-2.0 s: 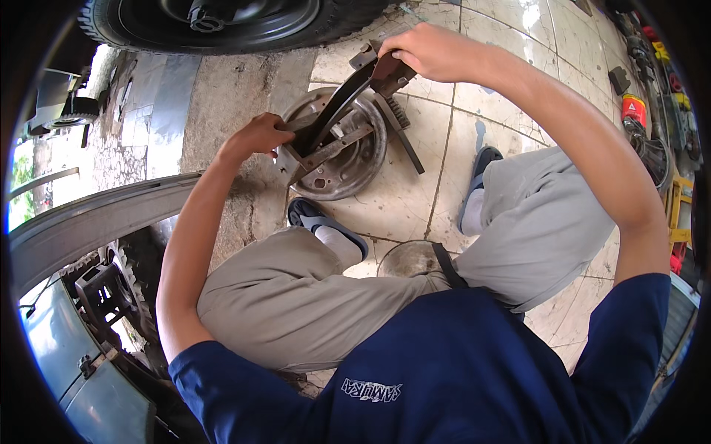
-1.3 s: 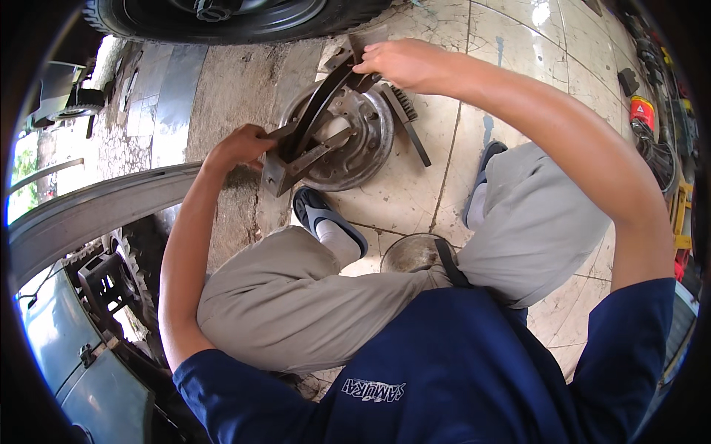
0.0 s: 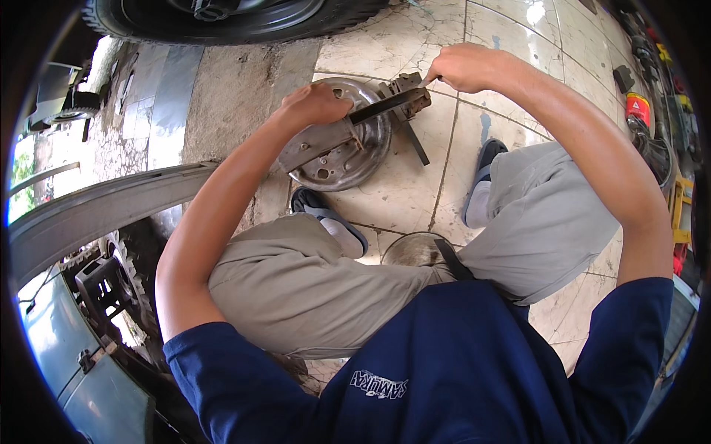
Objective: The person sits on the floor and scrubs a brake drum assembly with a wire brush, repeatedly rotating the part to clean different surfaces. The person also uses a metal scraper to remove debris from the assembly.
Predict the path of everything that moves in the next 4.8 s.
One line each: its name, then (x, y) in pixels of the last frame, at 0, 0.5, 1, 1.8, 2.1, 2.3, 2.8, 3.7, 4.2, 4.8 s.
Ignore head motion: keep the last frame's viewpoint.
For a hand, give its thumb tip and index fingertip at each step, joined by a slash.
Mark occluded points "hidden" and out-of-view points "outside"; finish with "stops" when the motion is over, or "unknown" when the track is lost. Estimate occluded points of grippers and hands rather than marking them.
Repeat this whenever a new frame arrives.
rusty metal bracket assembly with curved arm: (349, 125) (366, 117) (361, 115) (374, 114) (368, 117) (352, 123) stops
wooden-handled wire brush: (413, 138) (413, 138) (413, 138) (400, 125) (405, 138) (404, 186) (401, 134) (354, 160) (357, 154) (380, 141)
flat brown square scraper sheet: (428, 80) (449, 91) (448, 96) (436, 155) stops
left hand: (349, 103)/(326, 102) (374, 95)/(346, 97) (383, 97)/(348, 93) (356, 152)/(358, 80) (359, 152)/(358, 80) (347, 151)/(346, 86) (338, 138)/(332, 99) (321, 142)/(325, 112) (311, 104)/(317, 78) (320, 116)/(326, 108)
right hand: (447, 75)/(431, 79) (468, 87)/(454, 91) (467, 95)/(464, 99) (408, 156)/(417, 140) (412, 163)/(410, 165) (419, 208)/(409, 210) (409, 192)/(404, 170) (395, 186)/(393, 177) (388, 193)/(377, 186) (402, 179)/(388, 179)

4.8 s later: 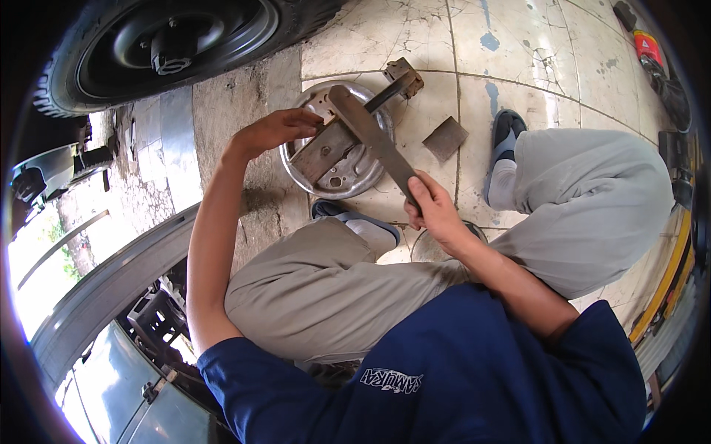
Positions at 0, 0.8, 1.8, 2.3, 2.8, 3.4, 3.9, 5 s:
wooden-handled wire brush: (378, 144) (380, 141) (368, 153) (361, 157) (353, 160) (387, 135) (386, 137) (386, 127)
left hand: (313, 132)/(319, 119) (311, 127)/(307, 126) (310, 131)/(305, 136) (312, 135)/(306, 134) (249, 108)/(242, 96) (169, 65)/(159, 60) (224, 71)/(222, 65) (219, 108)/(222, 111)
right hand: (405, 183)/(394, 182) (409, 180)/(399, 193) (403, 182)/(389, 198) (396, 191)/(389, 207) (394, 190)/(387, 201) (407, 179)/(411, 143) stops

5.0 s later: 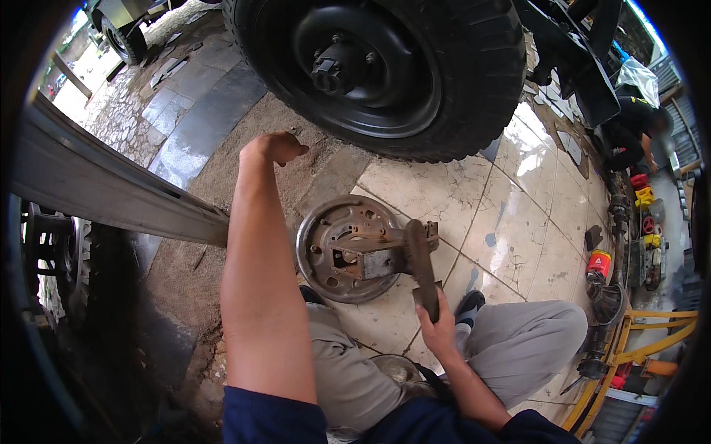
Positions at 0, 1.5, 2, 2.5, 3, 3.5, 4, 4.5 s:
wooden-handled wire brush: (423, 269) (413, 273) (405, 276) (406, 276) (403, 281) (415, 278) stops
left hand: (306, 149)/(295, 152) (282, 160)/(273, 162) (275, 160)/(266, 161) (361, 198)/(354, 191) (330, 224)/(325, 215) (367, 236)/(369, 230) (380, 229)/(378, 225) (379, 241)/(376, 236)
right hand: (417, 306)/(431, 285) (408, 311)/(422, 290) (401, 312)/(412, 293) (400, 314)/(412, 295) (399, 320)/(410, 303) (404, 314)/(419, 299) (409, 312)/(423, 295) (409, 312)/(421, 295)

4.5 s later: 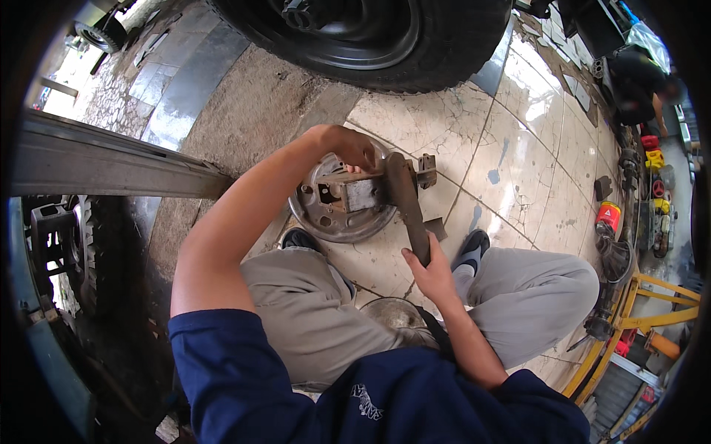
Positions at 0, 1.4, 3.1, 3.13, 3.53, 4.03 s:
wooden-handled wire brush: (410, 209) (403, 212) (408, 218) (400, 220) (396, 214) (404, 212)
left hand: (370, 175)/(368, 171) (359, 168)/(357, 166) (353, 178)/(333, 166) (355, 178)/(335, 165) (362, 175)/(339, 159) (359, 173)/(339, 160)
right hand: (405, 250)/(417, 232) (394, 255)/(408, 239) (386, 264)/(399, 249) (387, 264)/(400, 248) (397, 257)/(403, 241) (400, 255)/(416, 227)

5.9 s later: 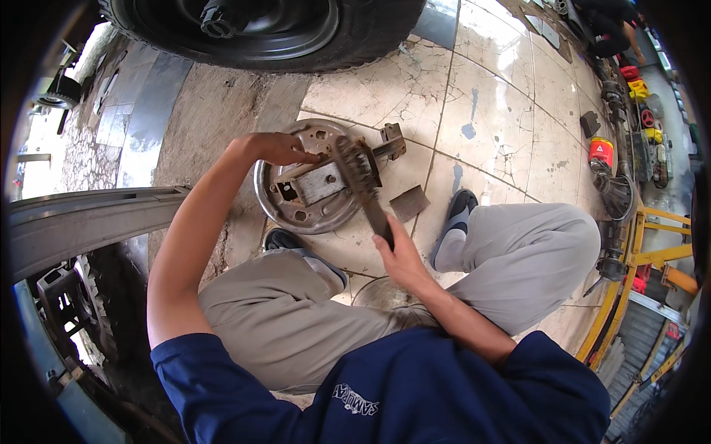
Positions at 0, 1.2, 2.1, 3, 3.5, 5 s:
wooden-handled wire brush: (366, 192) (360, 192) (363, 195) (360, 192) (367, 195) (380, 180)
left hand: (316, 163)/(296, 155) (318, 162)/(298, 152) (316, 159)/(315, 151) (314, 160)/(309, 159) (314, 161)/(309, 155) (321, 145)/(307, 138)
right hand: (371, 242)/(378, 217) (370, 243)/(376, 216) (370, 245)/(379, 221) (378, 237)/(386, 208) (373, 244)/(385, 200) (386, 223)/(400, 209)

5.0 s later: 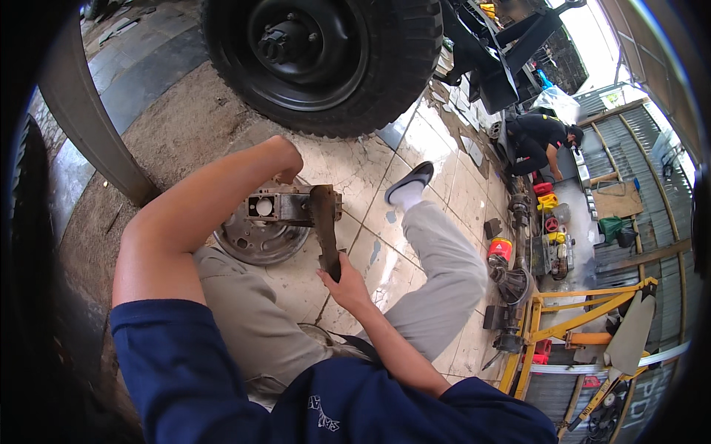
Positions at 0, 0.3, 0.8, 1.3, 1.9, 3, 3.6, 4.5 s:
wooden-handled wire brush: (327, 231) (316, 234) (316, 235) (315, 237) (338, 223) (316, 241) (297, 236) (319, 238)
left hand: (288, 188)/(277, 178) (246, 194)/(238, 186) (268, 182)/(263, 169) (258, 169)/(252, 157) (243, 154)/(233, 144) (274, 193)/(273, 182) (278, 198)/(280, 198) (281, 192)/(279, 191)
right hand: (323, 267)/(335, 260) (312, 267)/(318, 262) (311, 265)/(311, 258) (305, 267)/(300, 260) (323, 255)/(325, 253) (310, 273)/(317, 269) (302, 272)/(314, 255) (307, 270)/(314, 265)

